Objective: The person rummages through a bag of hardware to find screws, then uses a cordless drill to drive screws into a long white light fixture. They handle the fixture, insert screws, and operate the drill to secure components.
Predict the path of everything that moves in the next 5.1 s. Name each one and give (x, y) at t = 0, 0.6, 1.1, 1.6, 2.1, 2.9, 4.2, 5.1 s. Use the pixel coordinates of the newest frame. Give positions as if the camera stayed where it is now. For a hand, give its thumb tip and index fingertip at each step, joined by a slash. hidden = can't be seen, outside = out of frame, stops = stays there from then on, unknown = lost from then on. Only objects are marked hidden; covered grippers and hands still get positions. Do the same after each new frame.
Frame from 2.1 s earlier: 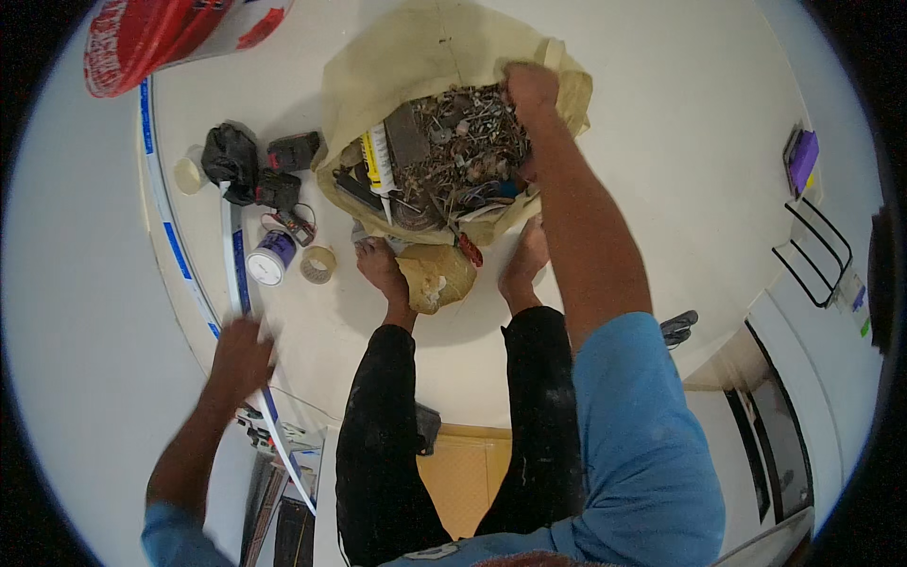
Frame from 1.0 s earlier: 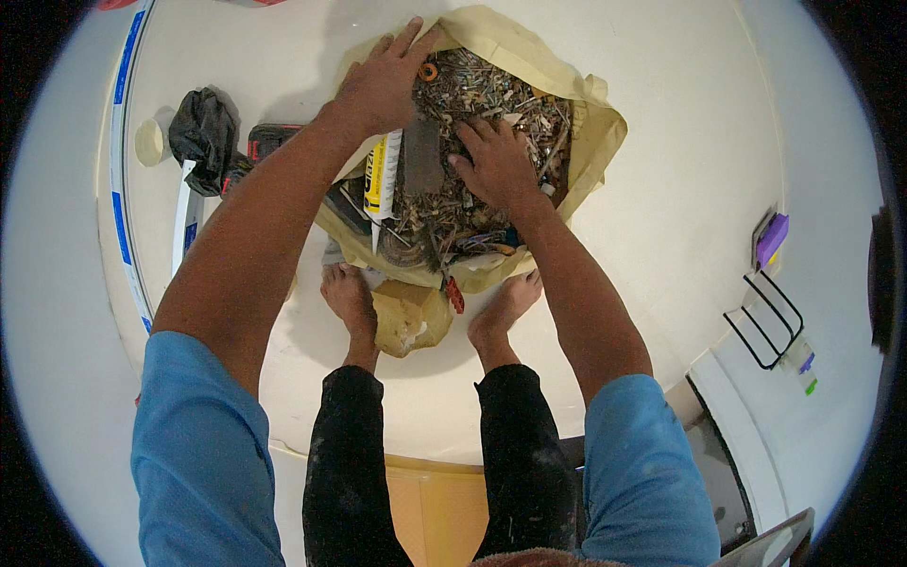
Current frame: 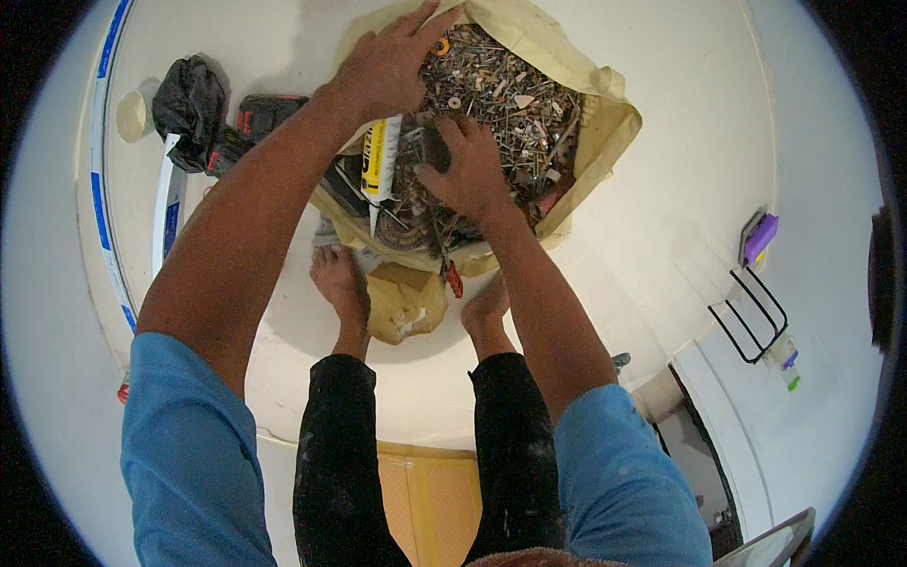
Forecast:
flat gray-brown rectangular block: (432, 150) (418, 190) stops
left hand: (415, 79)/(455, 6) (406, 88)/(442, 28) (402, 90)/(434, 50) (405, 94)/(424, 19) (434, 34)/outside outside (479, 400)/(471, 386) (486, 402)/(478, 389)
right hand: (421, 165)/(441, 117) (440, 191)/(446, 155) (479, 148)/(471, 116) (518, 135)/(519, 105) (502, 45)/(503, 8) (459, 144)/(454, 106) (420, 93)/(433, 73) (403, 100)/(419, 72)

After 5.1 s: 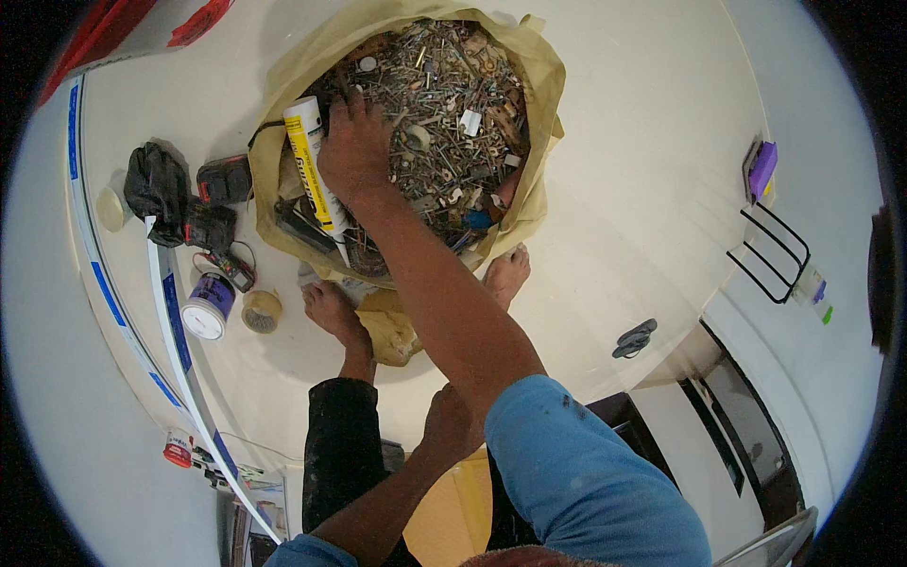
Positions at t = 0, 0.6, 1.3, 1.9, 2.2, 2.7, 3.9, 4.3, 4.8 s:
right hand: (332, 135)/(339, 103) (364, 130)/(369, 107) (486, 139)/(487, 121) (379, 145)/(387, 128) (463, 153)/(476, 135) (416, 130)/(444, 117) (464, 213)/(455, 194) (461, 145)/(464, 130) (451, 126)/(463, 117)

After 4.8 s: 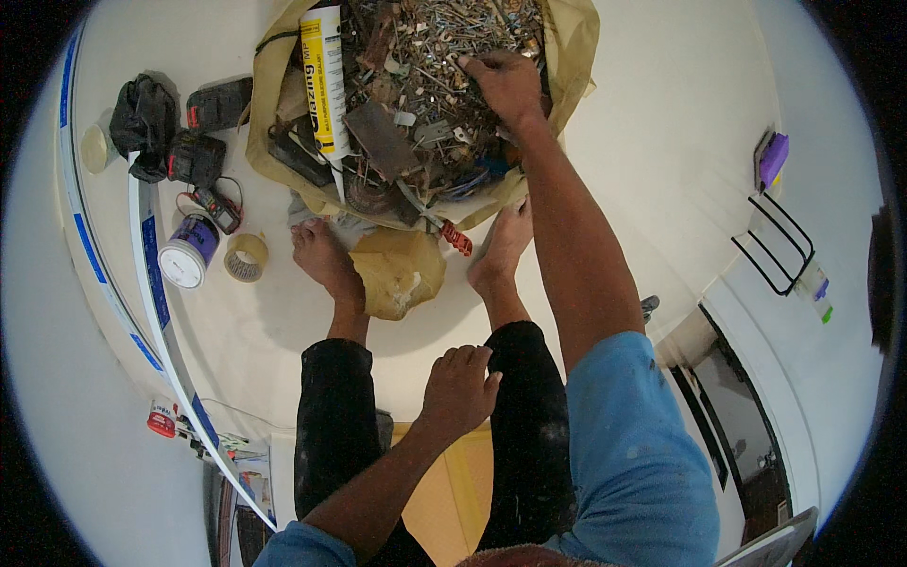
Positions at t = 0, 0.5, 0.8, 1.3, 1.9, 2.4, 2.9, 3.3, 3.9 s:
flat gray-brown rectangular block: (383, 140) (383, 140) (383, 140) (383, 140) (383, 140) (378, 133) (523, 40) stops
thin silver screw: hidden (431, 78) (512, 43) hidden hidden hidden hidden (457, 111) hidden
right hand: (476, 65)/(488, 59) (448, 90)/(459, 77) (514, 70)/(516, 52) (527, 92)/(517, 83) (442, 124)/(453, 102) (381, 156)/(402, 141) (528, 56)/(544, 52) (460, 123)/(465, 116) (492, 85)/(503, 86)

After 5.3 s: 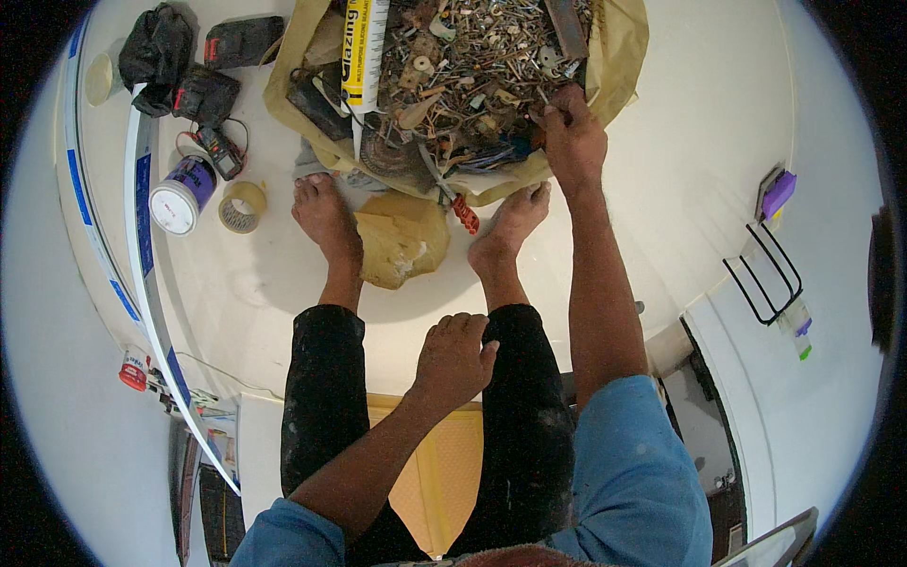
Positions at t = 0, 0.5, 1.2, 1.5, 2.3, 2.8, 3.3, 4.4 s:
flat gray-brown rectangular block: (565, 26) (565, 26) (565, 26) (565, 26) (563, 11) (562, 22) (554, 22) (486, 29)
thin silver screw: (546, 99) (522, 117) hidden hidden hidden hidden hidden hidden
left hand: (491, 344)/(480, 322) (490, 343)/(481, 321) (489, 341)/(479, 319) (490, 336)/(480, 315) (497, 327)/(487, 304) stops
right hand: (547, 109)/(553, 107) (528, 130)/(525, 128) (521, 89)/(528, 68) (504, 94)/(506, 74) (531, 31)/(540, 21) (525, 47)/(531, 52) (528, 41)/(564, 30) (548, 63)/(554, 56)

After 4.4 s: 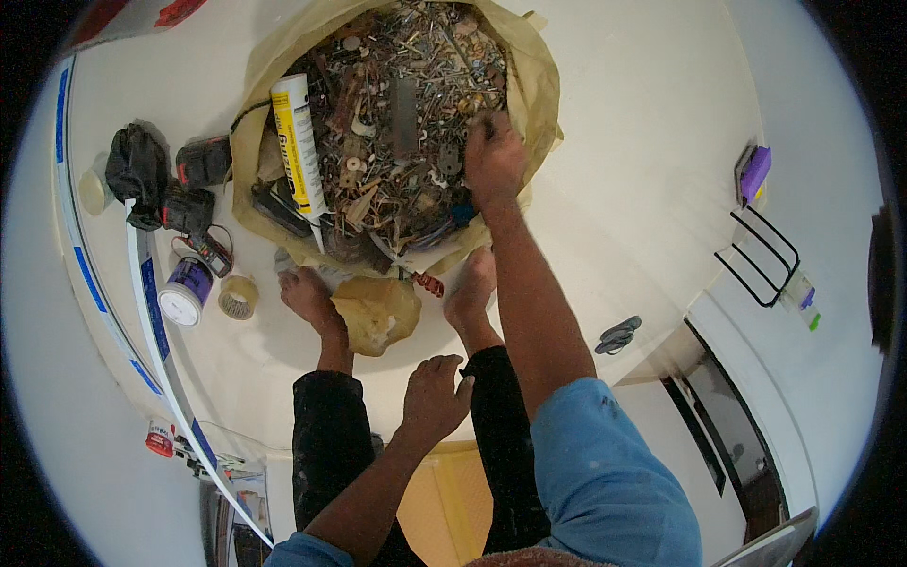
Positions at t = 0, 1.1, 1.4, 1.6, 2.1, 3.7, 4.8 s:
yellow and white sealant tube: (298, 149) (298, 149) (298, 149) (298, 149) (326, 128) (512, 59) (512, 59)
narrow metal plate with holes: hidden hidden hidden hidden hidden (367, 159) (475, 109)
left hand: (468, 380)/(457, 361) (468, 381)/(457, 362) (467, 373)/(455, 355) (379, 316)/(368, 307) (294, 243)/(293, 245) (361, 222)/(370, 190) (356, 215)/(348, 186)
right hand: (477, 126)/(483, 115) (505, 93)/(493, 93) (420, 181)/(431, 172) (374, 236)/(383, 216) (311, 163)/(360, 122) (395, 158)/(387, 141) (479, 132)/(500, 124)

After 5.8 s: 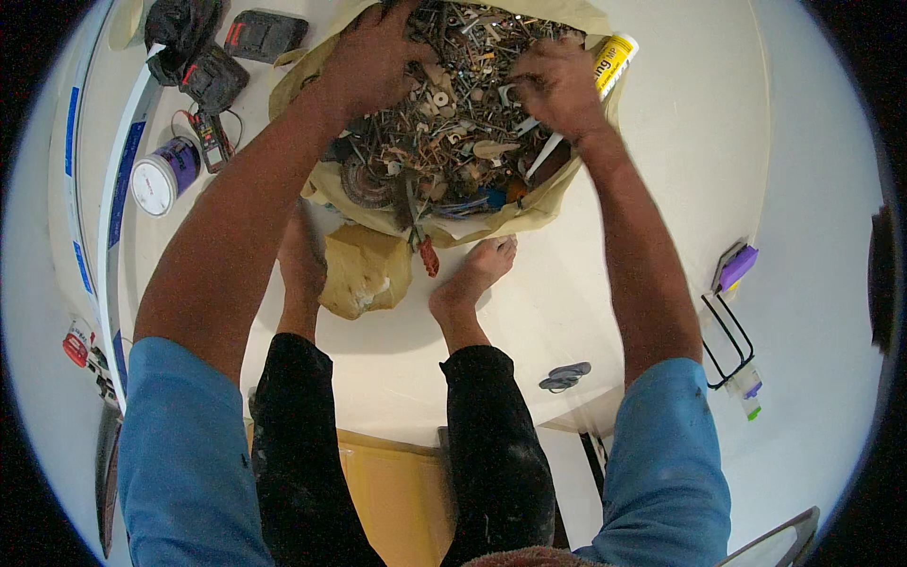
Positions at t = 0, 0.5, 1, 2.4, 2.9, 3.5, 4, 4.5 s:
long silver screw: (513, 84) (486, 89) (506, 102) hidden hidden hidden (119, 530) (118, 502)
long white light fixture: (112, 227) (112, 227) (112, 227) (112, 227) (112, 227) (112, 227) (112, 227) (152, 448)
left hand: (400, 72)/(422, 40) (399, 78)/(424, 61) (407, 46)/(423, 20) unknown
right hand: (528, 86)/(514, 72) (493, 97)/(485, 82) (532, 102)/(520, 91) unknown

